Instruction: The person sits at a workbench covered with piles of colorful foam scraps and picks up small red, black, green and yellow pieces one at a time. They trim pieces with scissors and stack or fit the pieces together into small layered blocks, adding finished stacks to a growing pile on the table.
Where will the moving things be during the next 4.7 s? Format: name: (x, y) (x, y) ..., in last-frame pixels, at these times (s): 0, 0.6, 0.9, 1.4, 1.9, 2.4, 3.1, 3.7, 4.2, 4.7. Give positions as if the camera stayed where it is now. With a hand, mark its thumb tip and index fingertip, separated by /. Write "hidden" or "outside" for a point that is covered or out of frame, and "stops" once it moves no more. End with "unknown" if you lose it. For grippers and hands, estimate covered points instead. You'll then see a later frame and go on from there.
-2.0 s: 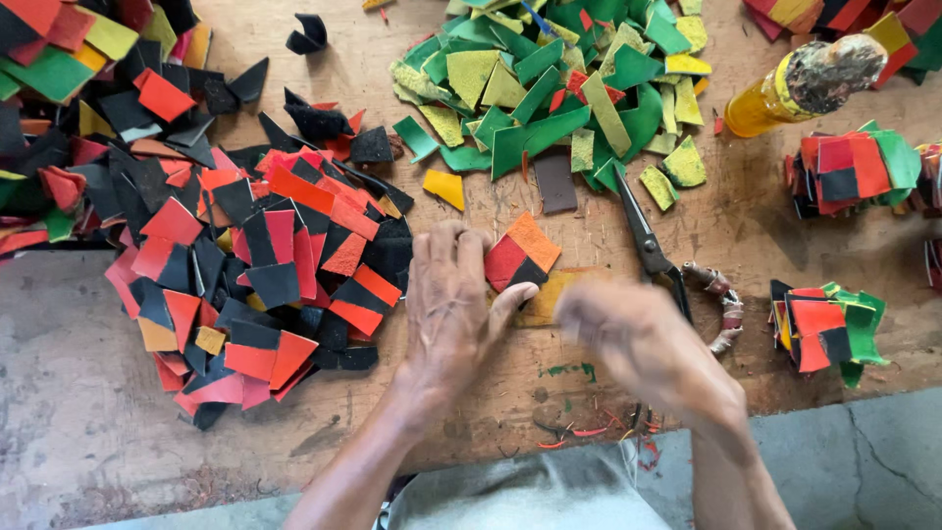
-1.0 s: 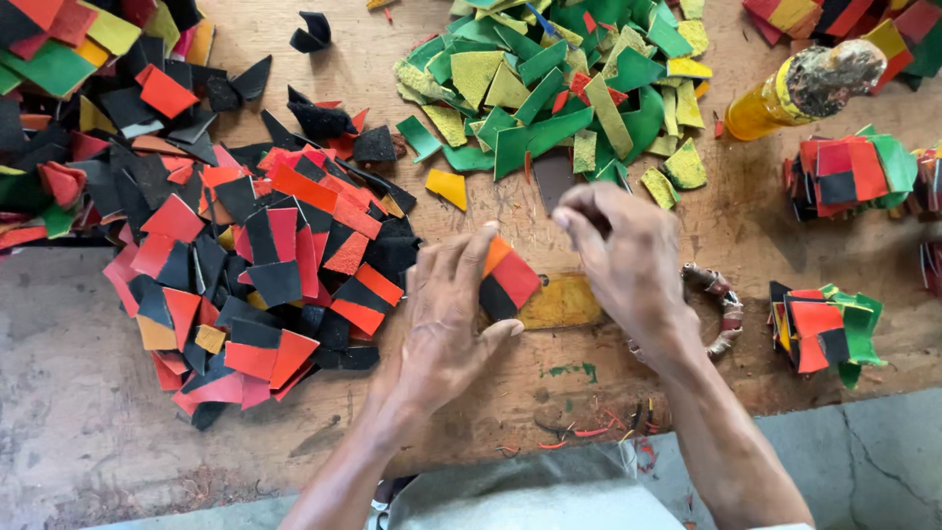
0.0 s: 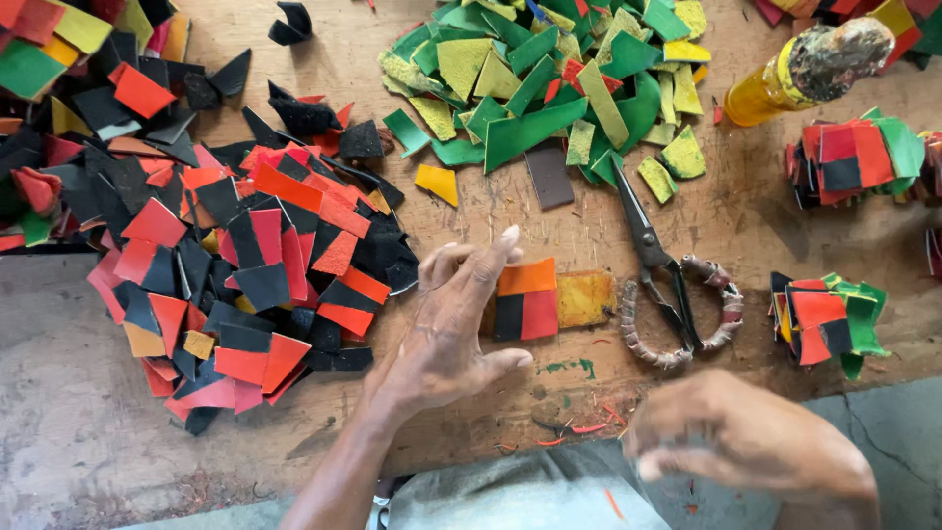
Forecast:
crimson, black and orange striped foam patch: hidden hidden hidden hidden hidden hidden (418, 246) (511, 287) (521, 294) (521, 294)
left hand: (522, 365)/(507, 227) (511, 366)/(516, 240) (522, 345)/(493, 236) (502, 298)/(498, 254) (340, 252)/(246, 184) (333, 258)/(302, 213) (408, 252)/(407, 212) (505, 333)/(489, 210) (513, 341)/(499, 218) (462, 281)/(440, 215)
right hand: (643, 468)/(637, 453) (593, 277)/(581, 249) (558, 303)/(576, 268) (697, 207)/(708, 164) (540, 281)/(546, 255) (547, 272)/(550, 246) (543, 270)/(545, 248) (576, 322)/(591, 246) (571, 324)/(582, 253) (636, 320)/(660, 287)

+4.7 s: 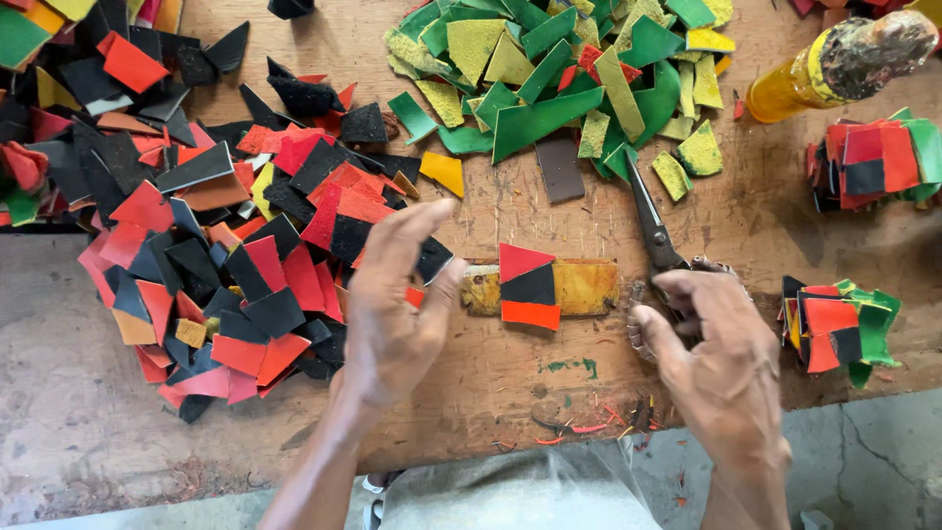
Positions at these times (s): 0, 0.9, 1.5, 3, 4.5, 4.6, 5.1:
crimson, black and orange striped foam patch: (528, 287) (529, 286) (538, 305) (508, 223) (522, 236) (522, 237) (502, 210)
scissors with wrapped handles: (662, 247) (690, 286) (700, 299) (556, 290) (561, 293) (561, 294) (608, 275)
left hand: (468, 271)/(447, 202) (508, 287)/(494, 227) (525, 310)/(539, 278) (520, 230)/(516, 188) (536, 247)/(534, 206) (535, 247)/(533, 207) (493, 268)/(513, 258)
right hand: (642, 316)/(669, 283) (687, 333)/(698, 302) (653, 362)/(664, 335) (529, 337)/(536, 317) (535, 304)/(543, 318) (537, 301)/(540, 324) (568, 306)/(572, 324)

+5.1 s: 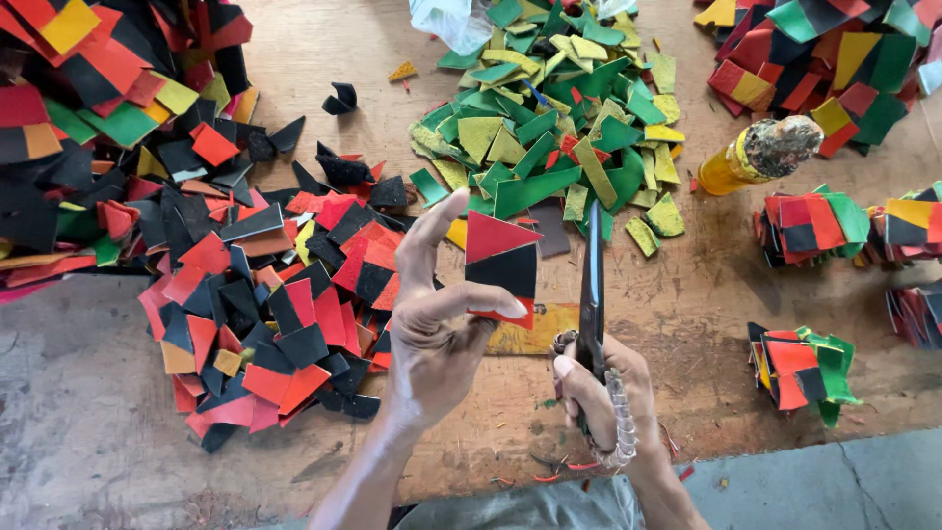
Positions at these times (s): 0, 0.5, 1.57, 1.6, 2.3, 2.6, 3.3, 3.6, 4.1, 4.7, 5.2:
crimson, black and orange striped foam patch: (500, 269) (496, 265) (496, 250) (496, 250) (496, 257) (495, 255) (500, 252) (501, 254) (507, 255) (514, 264) (519, 273)
scissors with wrapped handles: (592, 327) (557, 335) (544, 332) (544, 332) (535, 330) (535, 329) (539, 325) (542, 328) (543, 324) (551, 326) (553, 324)
left hand: (494, 320)/(510, 309) (514, 293)/(513, 261) (514, 276)/(509, 233) (514, 276)/(509, 234) (506, 271)/(498, 236) (504, 255)/(497, 226) (508, 245)/(501, 220) (512, 251)/(505, 218) (514, 251)/(508, 221) (524, 262)/(518, 233) (531, 269)/(525, 242)
right hand: (562, 362)/(567, 380) (539, 391)/(550, 381) (531, 367)/(533, 377) (531, 366)/(533, 377) (512, 368)/(530, 374) (513, 366)/(526, 372) (518, 356)/(527, 368) (522, 370)/(532, 363) (527, 354)/(533, 365) (528, 349)/(536, 357) (537, 343)/(538, 361)

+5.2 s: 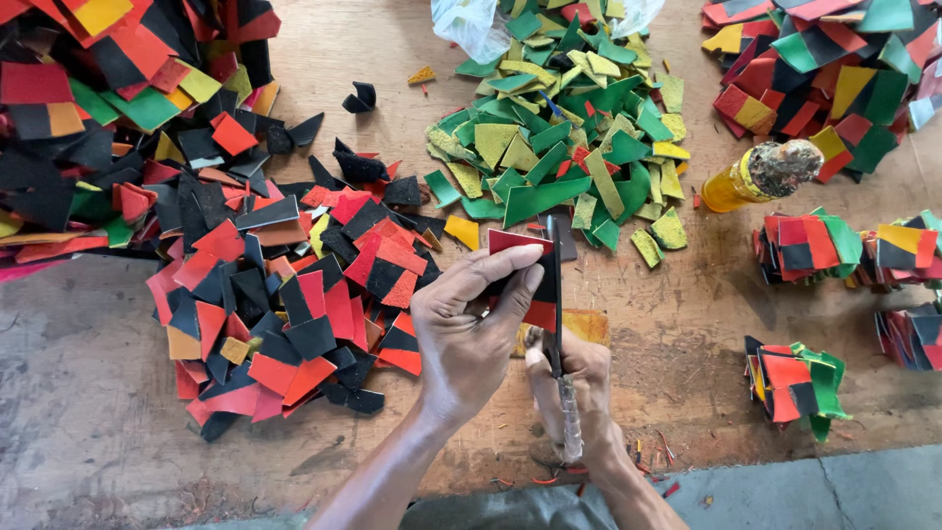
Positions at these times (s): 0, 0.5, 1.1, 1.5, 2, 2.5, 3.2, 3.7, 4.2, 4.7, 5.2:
crimson, black and orange striped foam patch: (527, 280) (517, 283) (546, 332) (548, 351) (548, 352) (549, 350) (541, 362) (545, 356) (543, 357) (544, 364) (542, 368)
scissors with wrapped handles: (556, 331) (626, 306) (641, 303) stops
left hand: (538, 276)/(534, 249) (485, 277)/(493, 233) (536, 319)/(529, 297) (533, 336)/(541, 322) (528, 328)/(538, 325) (530, 329)/(539, 322) (528, 336)/(533, 334) (529, 328)/(537, 323) (525, 335)/(530, 331) (526, 340)/(530, 340) (522, 346)/(524, 346)
right hand: (537, 350)/(537, 369) (619, 350)/(642, 330) (566, 334)/(566, 313) (560, 342)/(558, 328) (558, 340)/(558, 331) (558, 336)/(558, 327) (543, 342)/(545, 336) (546, 335)/(543, 331) (546, 337)/(546, 333) (545, 342)/(548, 338) (539, 347)/(540, 341)

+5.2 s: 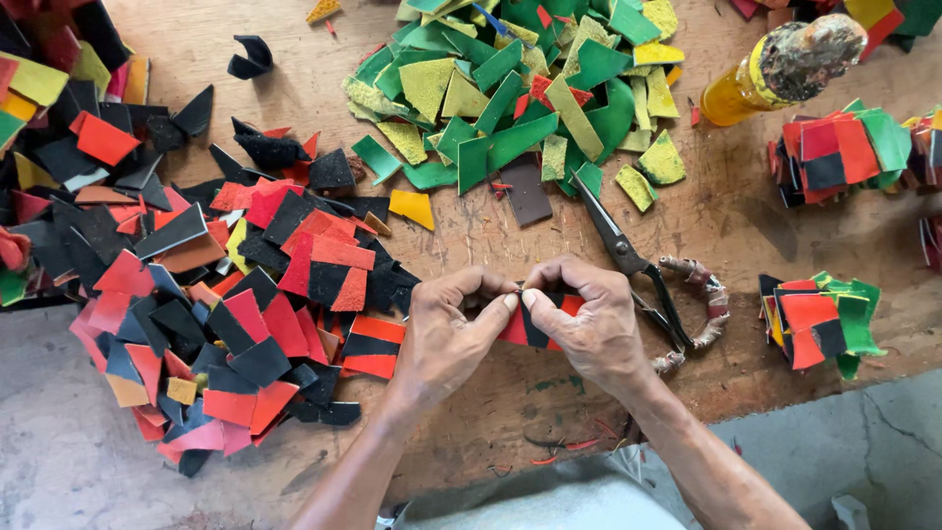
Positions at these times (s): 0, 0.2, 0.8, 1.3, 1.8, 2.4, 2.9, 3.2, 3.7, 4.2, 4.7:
crimson, black and orange striped foam patch: (536, 319) (536, 317) (531, 295) (532, 301) (534, 323) (535, 328) (528, 312) (527, 311) outside hidden hidden
red foam patch with black inset: (339, 275) (339, 275) (339, 275) (339, 275) (339, 275) (339, 275) (339, 275) (339, 275) (339, 275) (333, 263) (498, 309)
left hand: (511, 300)/(514, 298) (514, 300)/(517, 294) (517, 286)/(509, 245) (519, 294)/(523, 275) (513, 305)/(519, 291) (517, 305)/(518, 297) (493, 262)/(513, 257) (517, 292)/(517, 261) (509, 288)/(514, 266) (359, 282)/(301, 228) (468, 331)/(494, 287)
right hand: (530, 297)/(531, 290) (528, 295)/(529, 289) (551, 272)/(543, 263) (540, 292)/(536, 282) (537, 307)/(541, 296) (541, 298)/(531, 300) (557, 315)/(546, 291) (571, 289)/(542, 294) (724, 206)/(720, 137) (541, 288)/(541, 262) (568, 285)/(568, 258)

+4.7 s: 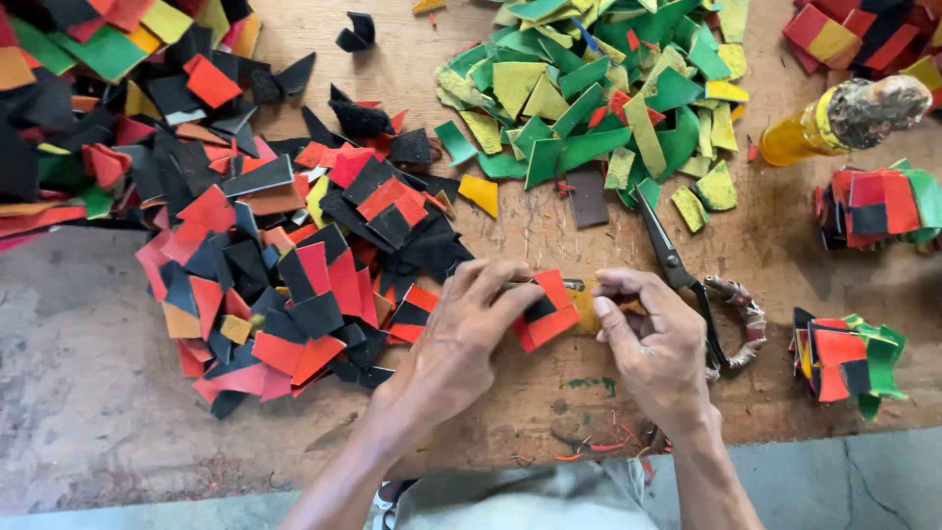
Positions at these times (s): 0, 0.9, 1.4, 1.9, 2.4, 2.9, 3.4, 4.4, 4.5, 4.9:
red foam patch with black inset: (542, 309) (554, 313) (553, 313) (553, 313) (553, 308) (561, 309) (552, 298) (543, 309) (542, 309) (582, 347)
scissors with wrapped handles: (676, 271) (676, 271) (676, 271) (669, 279) (685, 304) (731, 301) (688, 307) (655, 299) (649, 298) (646, 275)
left hand: (498, 332)/(534, 291) (540, 359)/(542, 240) (543, 384)/(525, 242) (556, 352)/(538, 262) (552, 333)/(532, 251) (546, 327)/(536, 283) (517, 330)/(524, 325) (549, 302)/(531, 235) (553, 301)/(536, 249) (561, 321)/(575, 282)
right hand: (600, 303)/(604, 277) (598, 340)/(615, 277) (653, 340)/(686, 300) (673, 356)/(707, 310) (688, 362)/(699, 333) (699, 377)/(685, 341) (624, 349)/(636, 339) (593, 323)/(609, 306) (590, 327)/(604, 308) (601, 344)/(589, 329)

